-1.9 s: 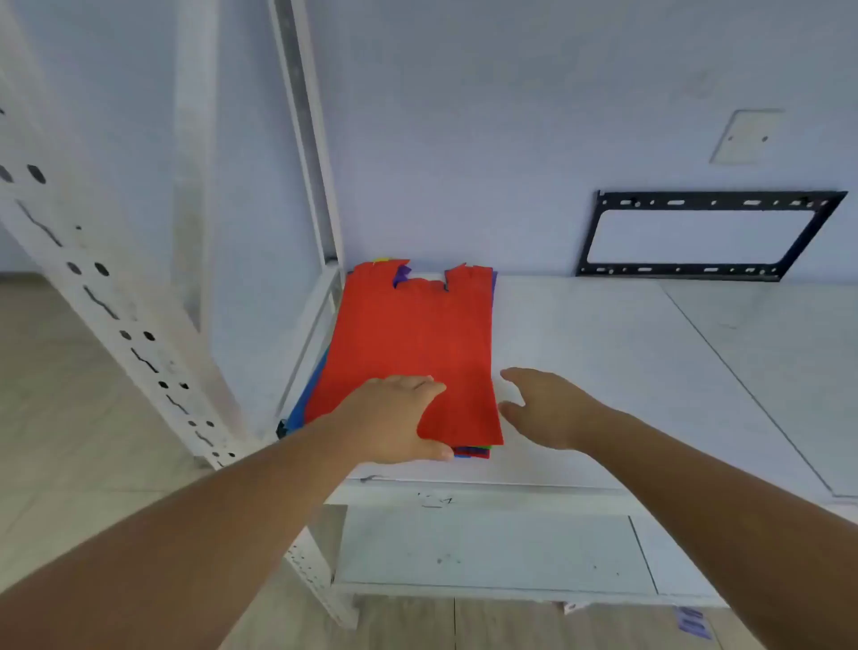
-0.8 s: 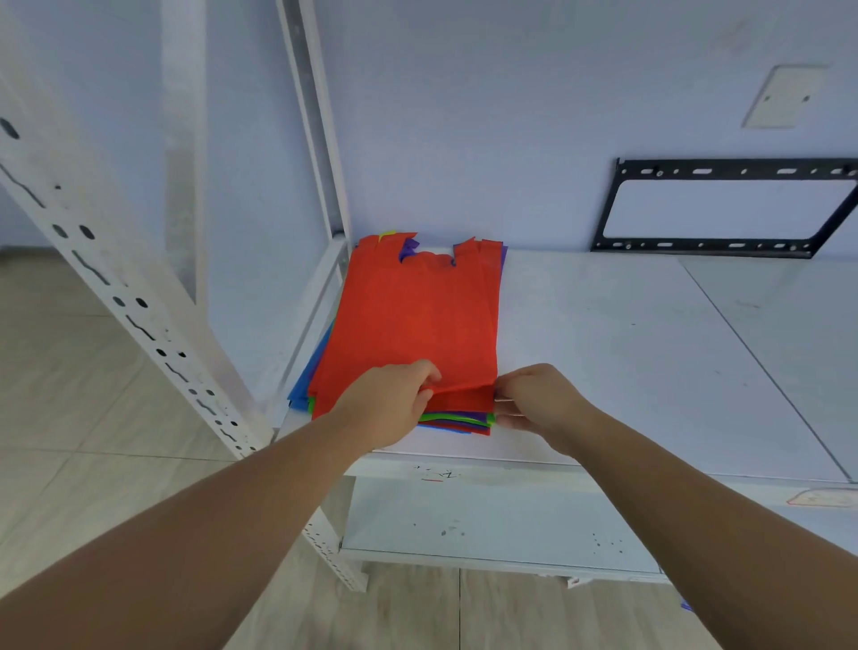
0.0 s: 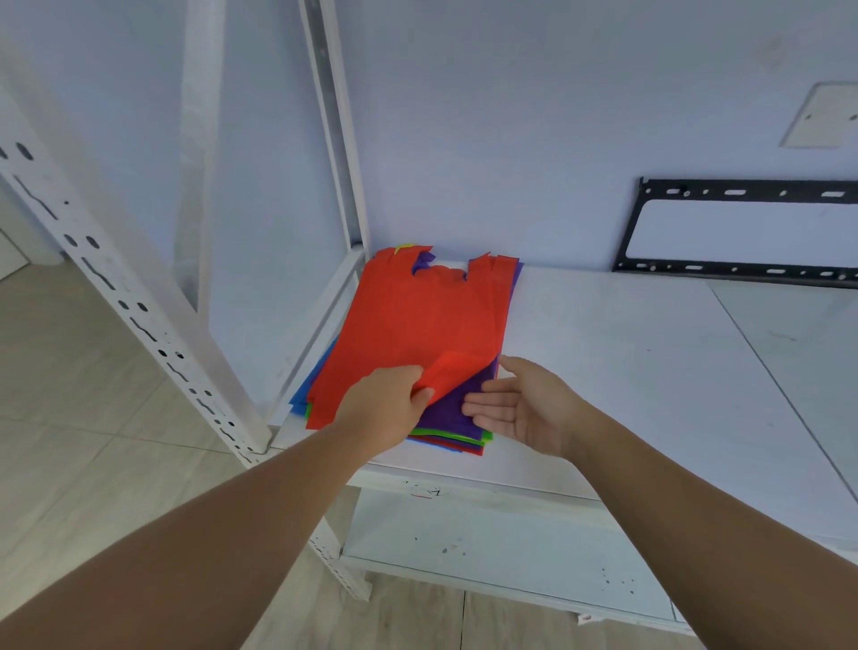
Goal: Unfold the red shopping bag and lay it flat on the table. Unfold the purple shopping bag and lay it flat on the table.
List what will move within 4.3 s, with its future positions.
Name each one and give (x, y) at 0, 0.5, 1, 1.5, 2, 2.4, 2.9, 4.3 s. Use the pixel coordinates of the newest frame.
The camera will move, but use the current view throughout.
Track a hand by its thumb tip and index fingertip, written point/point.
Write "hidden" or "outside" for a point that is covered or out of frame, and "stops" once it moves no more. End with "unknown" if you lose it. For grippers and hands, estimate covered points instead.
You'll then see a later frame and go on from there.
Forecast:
red shopping bag: (418, 335) (411, 333) (416, 361) (471, 369) (607, 276) (683, 257) (614, 370) (596, 368)
purple shopping bag: (456, 409) (456, 409) (456, 409) (456, 409) (456, 409) (456, 409) (456, 409) (408, 329)
left hand: (432, 386)/(415, 400) (421, 412)/(432, 413) (359, 356)/(372, 373) (408, 360)/(404, 388) (533, 277)/(523, 284) (600, 327)/(583, 320) (544, 375)/(540, 381) (449, 421)/(443, 379)
right hand: (493, 362)/(476, 393) (474, 370)/(465, 366) (471, 391)/(465, 404) (537, 399)/(529, 408) (678, 309)/(661, 325) (720, 342)/(704, 364) (695, 397)/(684, 407) (492, 388)/(478, 380)

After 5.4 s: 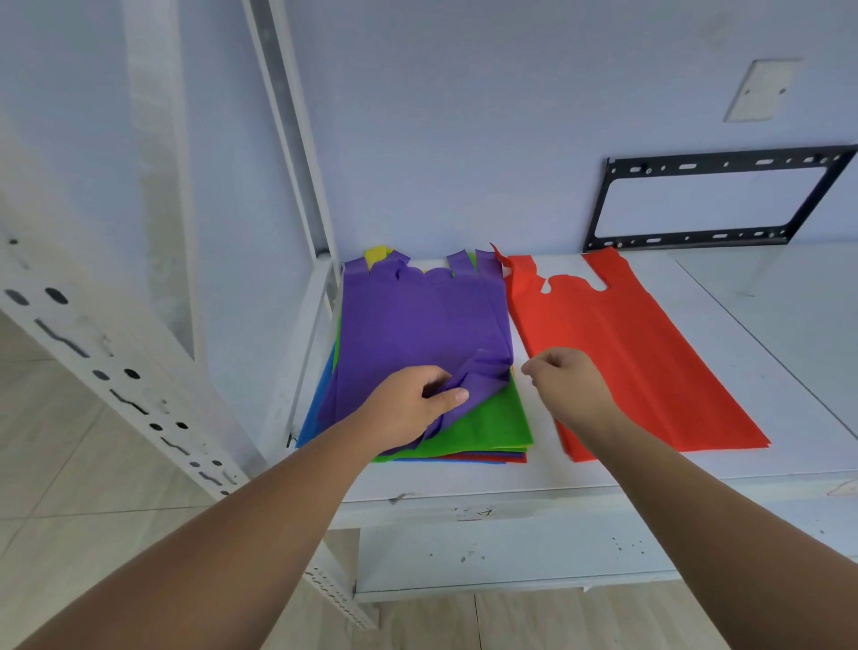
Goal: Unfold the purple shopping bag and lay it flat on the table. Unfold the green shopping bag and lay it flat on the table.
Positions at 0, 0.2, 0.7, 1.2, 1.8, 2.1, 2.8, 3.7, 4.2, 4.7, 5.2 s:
purple shopping bag: (418, 342) (417, 339) (442, 330) (458, 374) (458, 387) (458, 382) (690, 314) (760, 356) (760, 343) stops
green shopping bag: (480, 426) (480, 426) (480, 426) (480, 426) (480, 426) (480, 426) (480, 426) (480, 426) (480, 426) (480, 426) (441, 362)
left hand: (465, 390)/(449, 403) (458, 378)/(429, 395) (425, 396)/(422, 401) (399, 380)/(395, 401) (395, 368)/(390, 399) (387, 364)/(382, 386) (627, 268)/(617, 297) (714, 334)/(698, 332) (715, 326)/(690, 313) (585, 371)/(554, 351) (489, 440)/(465, 404)
right hand: (530, 368)/(528, 382) (505, 341)/(487, 401) (522, 349)/(521, 352) (520, 384)/(517, 395) (525, 389)/(519, 398) (523, 365)/(534, 388) (798, 269)/(788, 292) (857, 334)/(842, 338) (806, 315)/(802, 305) (646, 363)/(638, 368) (553, 414)/(526, 400)

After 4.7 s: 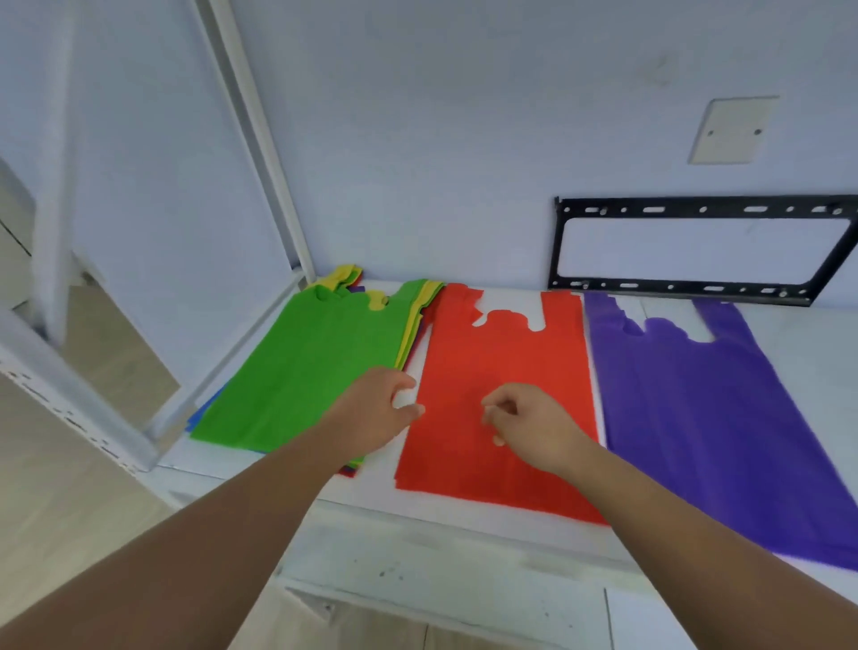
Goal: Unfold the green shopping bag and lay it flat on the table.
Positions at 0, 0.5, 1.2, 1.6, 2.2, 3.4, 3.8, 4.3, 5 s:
green shopping bag: (315, 369) (339, 367) (336, 358) (328, 362) (319, 361) (347, 375) (455, 360) outside outside
left hand: (425, 404)/(414, 380) (315, 448)/(320, 414) (306, 410)/(267, 419) (304, 412)/(306, 414) (303, 391)/(264, 402) (267, 384)/(263, 402) (368, 335)/(359, 361) (735, 415)/(725, 445) outside
right hand: (494, 407)/(484, 411) (383, 438)/(365, 421) (340, 390)/(333, 427) (348, 405)/(337, 413) (350, 378)/(363, 399) (379, 395)/(376, 418) (533, 390)/(531, 424) outside outside

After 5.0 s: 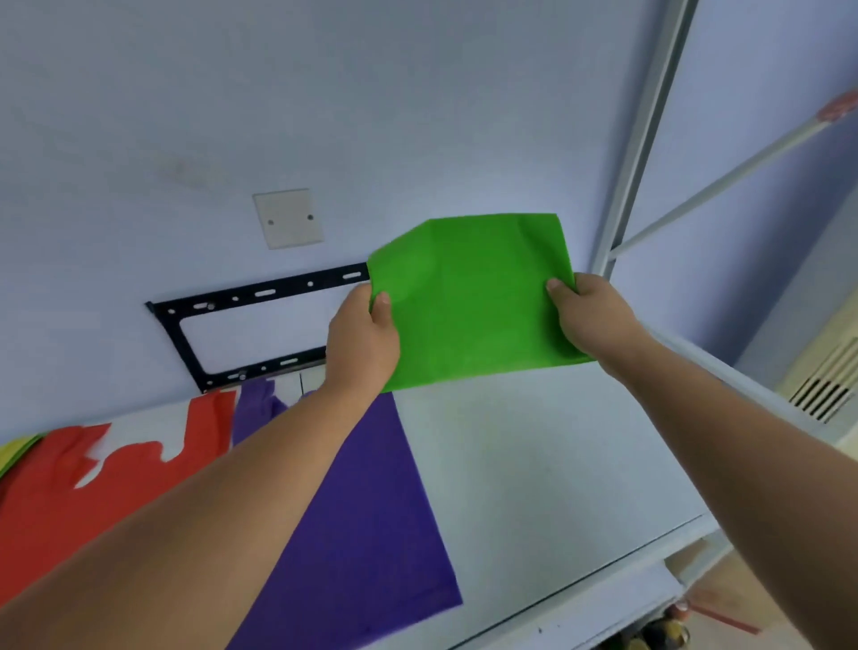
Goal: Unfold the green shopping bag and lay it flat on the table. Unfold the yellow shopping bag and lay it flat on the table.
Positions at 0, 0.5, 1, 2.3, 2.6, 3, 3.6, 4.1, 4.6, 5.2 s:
green shopping bag: (472, 298) (505, 454) (508, 440) stops
yellow shopping bag: (13, 452) (13, 452) (13, 452) (13, 452) outside outside outside outside outside (277, 625)
left hand: (378, 293)/(387, 306) (444, 484)/(447, 504) (438, 488)/(413, 473) outside outside outside outside outside outside (115, 605)/outside
right hand: (553, 277)/(545, 302) (588, 458)/(597, 480) (570, 437)/(577, 412) outside outside outside outside outside outside outside

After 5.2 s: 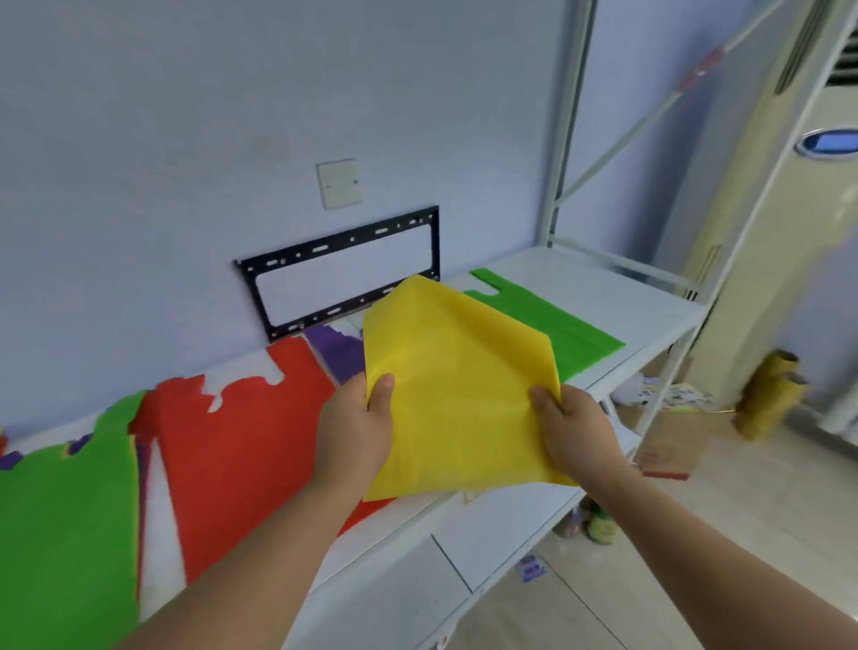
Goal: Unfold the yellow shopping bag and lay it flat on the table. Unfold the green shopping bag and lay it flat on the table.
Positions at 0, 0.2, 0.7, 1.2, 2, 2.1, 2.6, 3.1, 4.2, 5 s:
yellow shopping bag: (459, 395) (561, 376) (593, 309) (586, 203) (607, 295) (606, 293) (603, 287) stops
green shopping bag: (64, 536) (64, 536) (64, 536) (64, 536) (64, 536) (64, 536) (64, 536) (64, 536) (64, 536) (135, 529)
left hand: (387, 374)/(374, 411) (496, 354)/(485, 387) (543, 286)/(535, 314) (553, 183)/(548, 206) (589, 301)/(597, 309) (591, 297)/(594, 308) (550, 349)/(516, 348) (445, 520)/(397, 524) (148, 587)/(79, 573) outside/(80, 590)
right hand: (536, 386)/(548, 426) (642, 372)/(640, 405) (650, 303)/(655, 327) (633, 191)/(632, 209) (649, 280)/(660, 281) (645, 271)/(644, 268) (565, 314)/(544, 301) (461, 438)/(431, 413) (153, 512)/(150, 491) (152, 537)/(137, 540)

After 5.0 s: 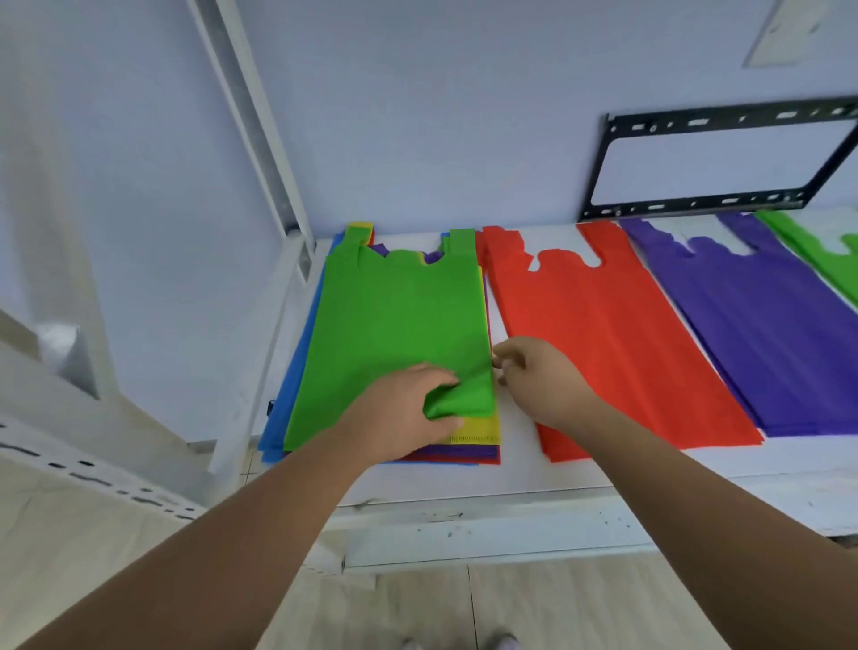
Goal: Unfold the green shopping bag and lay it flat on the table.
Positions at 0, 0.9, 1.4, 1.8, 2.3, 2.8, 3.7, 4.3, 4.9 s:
green shopping bag: (391, 335) (395, 323) (397, 323) (392, 321) (410, 331) (423, 359) (768, 349) outside outside
left hand: (464, 420)/(459, 377) (450, 370)/(439, 383) (455, 375)/(444, 371) (441, 359)/(434, 357) (353, 375)/(365, 380) (349, 368)/(343, 386) (699, 305)/(673, 330) outside outside
right hand: (512, 363)/(492, 359) (470, 347)/(458, 390) (459, 373)/(453, 381) (470, 326)/(454, 378) (487, 361)/(469, 362) (491, 364)/(501, 383) outside outside outside

